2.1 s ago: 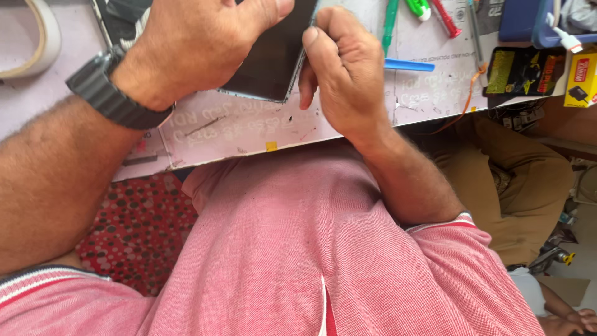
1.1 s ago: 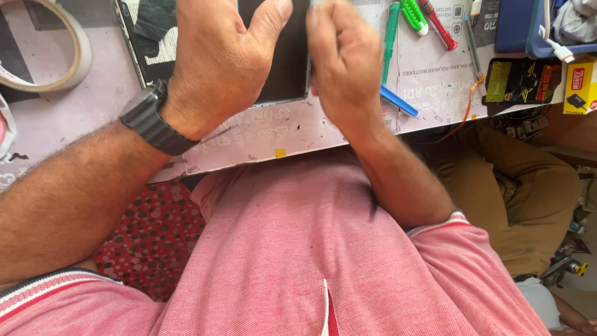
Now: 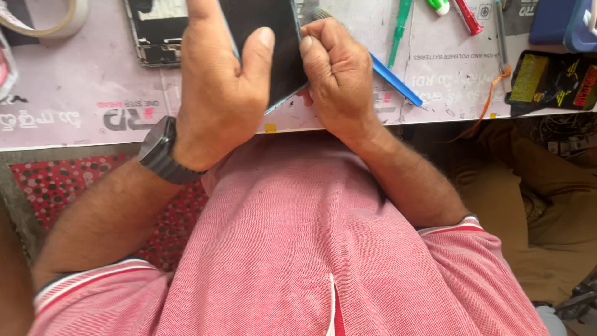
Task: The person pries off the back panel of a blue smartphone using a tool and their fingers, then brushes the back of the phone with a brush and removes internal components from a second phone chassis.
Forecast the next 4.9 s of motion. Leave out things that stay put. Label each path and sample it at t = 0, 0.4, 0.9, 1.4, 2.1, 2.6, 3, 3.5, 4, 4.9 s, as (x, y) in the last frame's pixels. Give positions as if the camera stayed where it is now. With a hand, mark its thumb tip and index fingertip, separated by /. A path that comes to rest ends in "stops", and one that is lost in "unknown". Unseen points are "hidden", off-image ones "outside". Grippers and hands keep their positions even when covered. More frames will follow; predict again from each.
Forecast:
blue phone back panel: (259, 23) (242, 36) (243, 37) (251, 44) (254, 41) (250, 40) (253, 43) (264, 53) (261, 46) (275, 58)
left hand: (261, 34)/outside (247, 48)/outside (257, 56)/(211, 5) (257, 62)/(207, 11) (257, 52)/(209, 11) (254, 52)/(201, 8) (256, 54)/(211, 17) (256, 52)/(230, 35) (261, 50)/(240, 26) (273, 83)/(264, 32)
right hand: (306, 37)/(296, 47) (294, 58)/(286, 62) (296, 49)/(292, 57) (302, 59)/(287, 44) (307, 79)/(289, 42) (304, 86)/(287, 54) (306, 81)/(288, 52) (305, 91)/(290, 69) (296, 74)/(300, 66) (317, 56)/(309, 32)

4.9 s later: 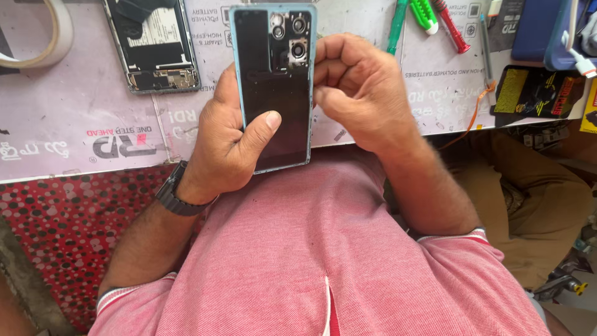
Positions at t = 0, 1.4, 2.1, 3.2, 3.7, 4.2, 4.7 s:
blue phone back panel: (274, 89) (287, 105) (293, 106) stops
left hand: (273, 115)/(262, 64) (276, 132)/(274, 75) (283, 136)/(278, 68) (285, 138)/(286, 75) stops
right hand: (315, 85)/(307, 63) (347, 26)/(332, 33) (323, 33)/(329, 37) (345, 45)/(333, 39) (348, 11)/(350, 24) (323, 44)/(328, 37) (327, 26)/(323, 27)

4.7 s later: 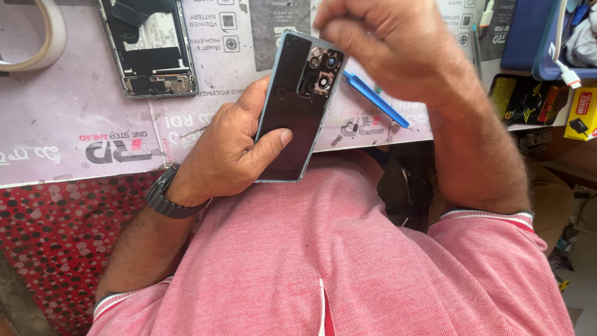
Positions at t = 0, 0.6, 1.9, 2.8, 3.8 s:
right hand: (330, 28)/(325, 29) (314, 38)/(319, 36) outside/(334, 17) (299, 27)/(310, 26) (309, 33)/(315, 24)

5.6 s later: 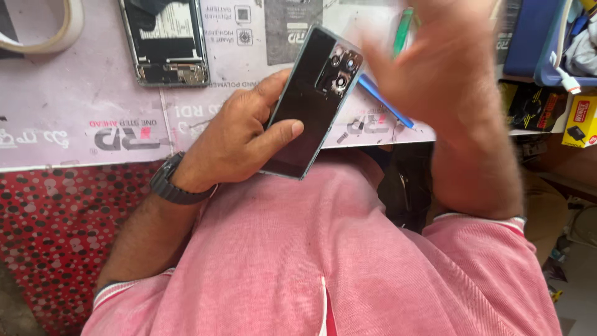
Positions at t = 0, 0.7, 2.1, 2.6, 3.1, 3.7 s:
blue phone back panel: (312, 101) (331, 112) (284, 93) (273, 96) stops
left hand: (298, 127)/(310, 71) (309, 129)/(316, 81) (267, 76)/(274, 78) (242, 54)/(288, 78) (241, 48)/(295, 65) (235, 54)/(287, 71)
right hand: (350, 58)/(350, 11) outside/(379, 331) (309, 118)/(335, 71) (300, 109)/(320, 76) (259, 148)/(258, 124) (257, 132)/(266, 129)

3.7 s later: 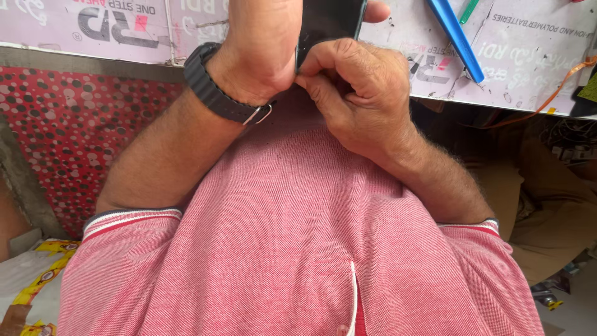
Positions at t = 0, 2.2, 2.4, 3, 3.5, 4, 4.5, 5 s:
right hand: (298, 71)/(313, 68) (334, 99)/(346, 93) (321, 83)/(335, 63) (326, 81)/(343, 74) (319, 90)/(323, 71) (313, 86)/(315, 67) (317, 87)/(325, 68) (321, 86)/(326, 67)

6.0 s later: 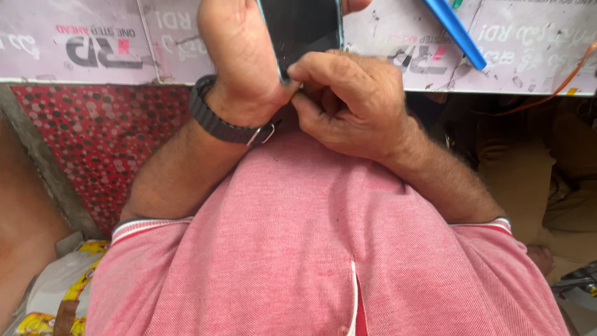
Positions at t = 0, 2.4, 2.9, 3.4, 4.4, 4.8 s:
blue phone back panel: (302, 23) hidden (301, 11) outside (262, 116) (236, 47)
green screwdriver: hidden (476, 59) (500, 52) (437, 13) (389, 128) (413, 73)
right hand: (299, 87)/(300, 74) (419, 54)/(449, 33) (445, 45)/(448, 33) (383, 33)/(388, 7) (381, 119)/(363, 124) (372, 79)/(373, 71)

